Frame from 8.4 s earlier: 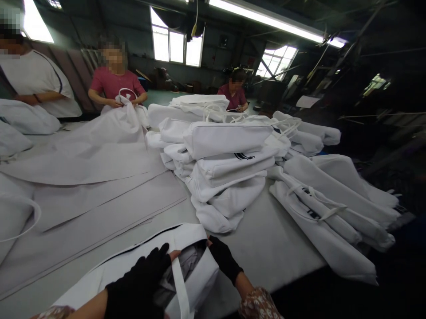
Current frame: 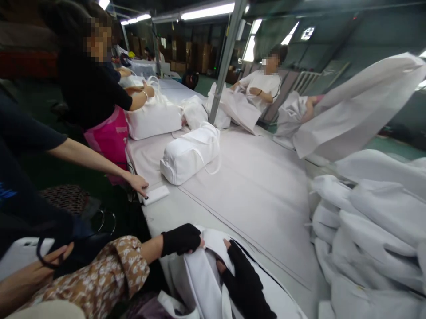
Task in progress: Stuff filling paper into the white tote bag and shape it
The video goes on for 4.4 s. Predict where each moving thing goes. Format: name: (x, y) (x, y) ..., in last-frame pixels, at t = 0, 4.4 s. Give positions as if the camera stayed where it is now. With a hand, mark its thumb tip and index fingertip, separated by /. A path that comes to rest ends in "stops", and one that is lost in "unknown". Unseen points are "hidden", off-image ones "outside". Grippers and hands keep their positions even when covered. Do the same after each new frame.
white tote bag: (223, 279) outside
crumpled filling paper: (214, 266) outside
right hand: (226, 266)/(230, 246) outside

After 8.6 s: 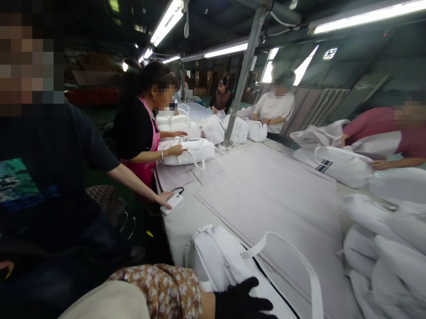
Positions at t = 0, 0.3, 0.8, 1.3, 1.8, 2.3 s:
white tote bag: (240, 279) (247, 279) outside (244, 311) (243, 311) outside
left hand: outside outside/(279, 298) (260, 311)/outside outside outside outside

